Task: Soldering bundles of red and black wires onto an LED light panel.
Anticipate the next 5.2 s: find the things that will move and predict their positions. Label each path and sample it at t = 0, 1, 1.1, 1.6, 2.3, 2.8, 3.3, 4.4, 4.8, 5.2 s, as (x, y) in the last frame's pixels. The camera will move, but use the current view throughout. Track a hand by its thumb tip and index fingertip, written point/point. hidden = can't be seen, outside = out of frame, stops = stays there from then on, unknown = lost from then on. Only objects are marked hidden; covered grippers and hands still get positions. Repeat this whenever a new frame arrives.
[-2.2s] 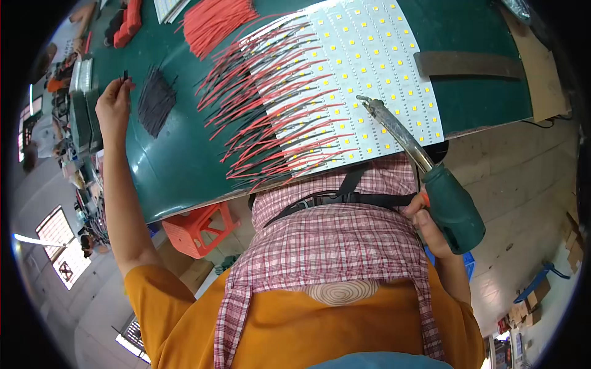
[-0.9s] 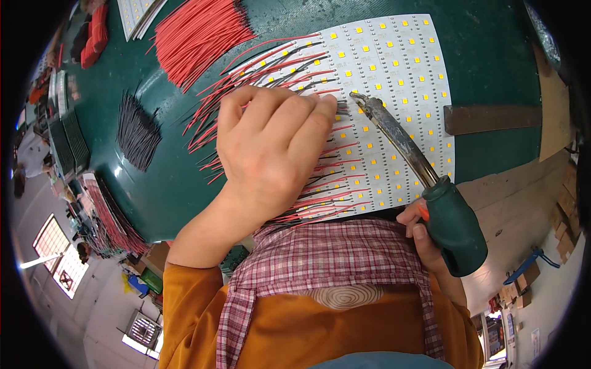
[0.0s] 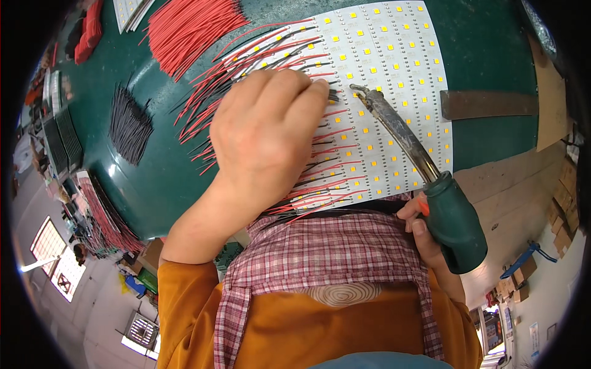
green-handled soldering gun: (437, 182) (439, 172) (439, 176) (429, 182) (433, 191) (428, 190) (432, 201) (428, 205) (432, 202) (431, 197)
small bunch of black wires: (331, 94) (332, 88) (335, 89) (342, 105) (340, 121) (342, 120) (348, 137) (348, 148) stops
left hand: (309, 107)/(316, 87) (310, 104)/(321, 84) (309, 103)/(319, 83) (319, 123)/(331, 100) (315, 135)/(332, 113) (322, 135)/(333, 114) (325, 149)/(338, 132) (317, 153)/(337, 143) (325, 156)/(338, 141) (325, 159)/(340, 145)
right hand: (409, 218)/(410, 199) (413, 218)/(415, 184) (411, 221)/(412, 188) (402, 222)/(402, 206) (407, 225)/(407, 211) (406, 221)/(405, 215) (407, 234)/(404, 223) (406, 234)/(408, 221) (403, 234)/(403, 226) (407, 230)/(406, 218)

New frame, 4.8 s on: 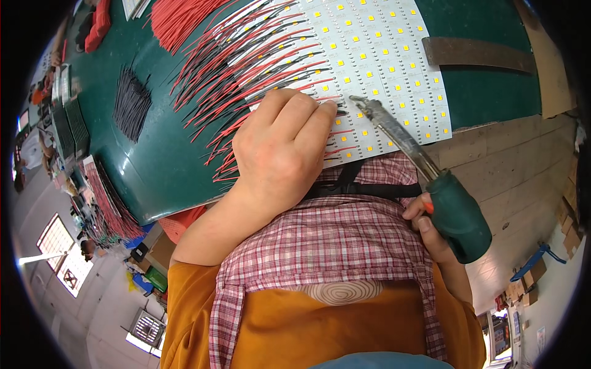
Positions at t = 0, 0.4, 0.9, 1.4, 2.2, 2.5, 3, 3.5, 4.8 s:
green-handled soldering gun: (439, 180) (436, 173) (430, 170) (442, 170) (432, 193) (437, 189) (429, 187) (438, 188) (438, 198)
small bunch of black wires: (339, 113) (339, 115) (337, 95) (334, 93) (346, 121) (345, 124) (345, 123) (344, 118) (350, 135)
left hand: (318, 124)/(328, 105) (317, 126)/(330, 108) (315, 109)/(326, 88) (310, 108)/(322, 89) (324, 137)/(335, 120) (323, 134)/(334, 119) (318, 131)/(335, 120) (322, 132)/(333, 120) (330, 141)/(340, 131)
right hand: (409, 216)/(408, 207) (412, 210)/(411, 198) (407, 209)/(408, 198) (414, 214)/(412, 202) (411, 225)/(410, 214) (414, 224)/(413, 214) (411, 224)/(409, 217) (410, 224)/(410, 216) (415, 227)/(415, 218)

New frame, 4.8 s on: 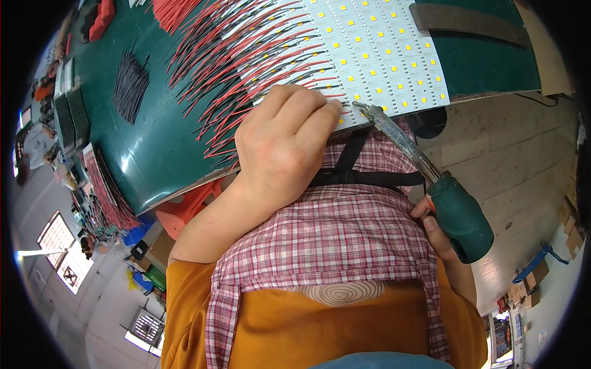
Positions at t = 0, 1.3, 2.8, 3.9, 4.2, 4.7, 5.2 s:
green-handled soldering gun: (440, 182) (442, 163) (448, 131) (457, 86) (450, 95) (448, 90) (432, 116)
small bunch of red wires: hidden hidden outside (272, 0) (253, 12) (306, 9) (279, 35)
left hand: (323, 117)/(332, 105) (328, 135)/(342, 120) outside (244, 17)/outside (227, 19)/outside (280, 23)/(289, 2) (274, 45)/(270, 34)
right hand: (416, 214)/(417, 203) (423, 204)/(421, 193) (423, 179)/(427, 140) (435, 148)/(437, 106) (427, 163)/(431, 115) (425, 157)/(420, 138) (410, 180)/(402, 166)

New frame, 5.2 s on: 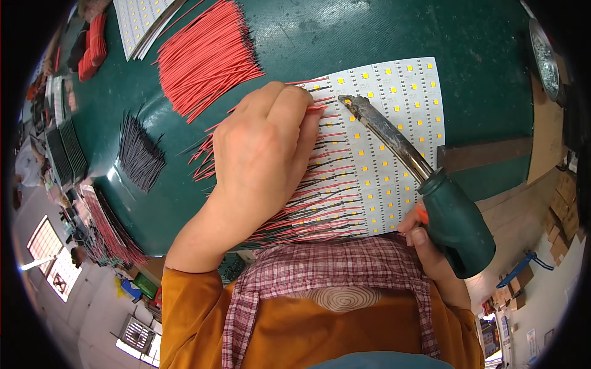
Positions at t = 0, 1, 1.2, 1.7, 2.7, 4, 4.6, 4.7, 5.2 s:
green-handled soldering gun: (430, 181) (424, 184) (445, 181) (447, 176) (456, 178) (445, 163) (452, 166) (449, 174) (432, 176)
small bunch of red wires: (313, 108) (314, 92) (315, 91) (227, 92) (116, 202) (345, 81) (343, 80) (341, 87) (348, 91)
left hand: (306, 116)/(305, 107) (311, 106)/(303, 91) (312, 106)/(303, 89) (233, 102)/(242, 85) (98, 212)/(98, 203) (325, 97)/(334, 79) (319, 97)/(330, 77) (321, 101)/(333, 80) (326, 113)/(339, 91)
right hand: (406, 231)/(402, 222) (406, 227)/(404, 224) (412, 234)/(416, 205) (417, 230)/(424, 195) (425, 229)/(426, 205) (417, 217)/(414, 206) (424, 223)/(431, 190) (418, 229)/(429, 192) (409, 228)/(405, 216)

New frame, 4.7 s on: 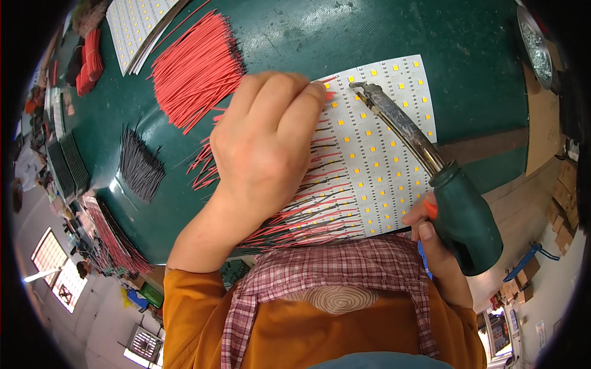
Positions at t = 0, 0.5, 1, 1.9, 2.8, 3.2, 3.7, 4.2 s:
green-handled soldering gun: (443, 173) (427, 176) (438, 184) (431, 186) (422, 172) (441, 179) (426, 191) (423, 192)
small bunch of red wires: (327, 95) (335, 98) (334, 108) (341, 110) (341, 108) (340, 110) (347, 129) (347, 127)
left hand: (309, 110)/(318, 88) (315, 121)/(325, 98) (315, 123)/(326, 102) (320, 133)/(332, 110) (319, 130)/(331, 113) (319, 128)/(329, 115) (323, 149)/(338, 129) (327, 148)/(340, 128)
right hand: (414, 230)/(423, 193) (406, 229)/(402, 217) (414, 235)/(419, 205) (407, 232)/(404, 227) (403, 226)/(400, 218) (417, 233)/(421, 201) (399, 236)/(403, 221) (401, 238)/(402, 225)

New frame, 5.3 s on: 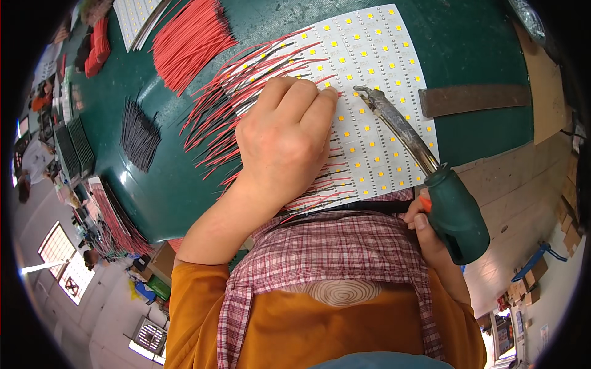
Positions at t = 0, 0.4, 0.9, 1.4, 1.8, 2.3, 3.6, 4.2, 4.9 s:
green-handled soldering gun: (436, 174) (424, 167) (425, 171) (428, 188) (424, 186) (424, 167) (430, 182) (433, 176) (440, 158)
small bunch of red wires: (338, 94) (330, 91) (329, 93) (343, 117) (341, 110) (330, 88) (338, 113) (334, 108) hidden
left hand: (315, 116)/(331, 94) (311, 107)/(321, 90) (310, 110)/(321, 94) (319, 134)/(330, 115) (325, 120)/(331, 107) (314, 104)/(321, 92) (316, 125)/(328, 108) (315, 122)/(330, 108) (222, 128)/(228, 118)
right hand: (410, 217)/(414, 188) (406, 205)/(406, 197) (405, 209)/(406, 199) (407, 224)/(407, 215) (407, 215)/(409, 214) (406, 205)/(408, 186) (410, 218)/(412, 197) (407, 214)/(408, 202) (416, 202)/(415, 188)

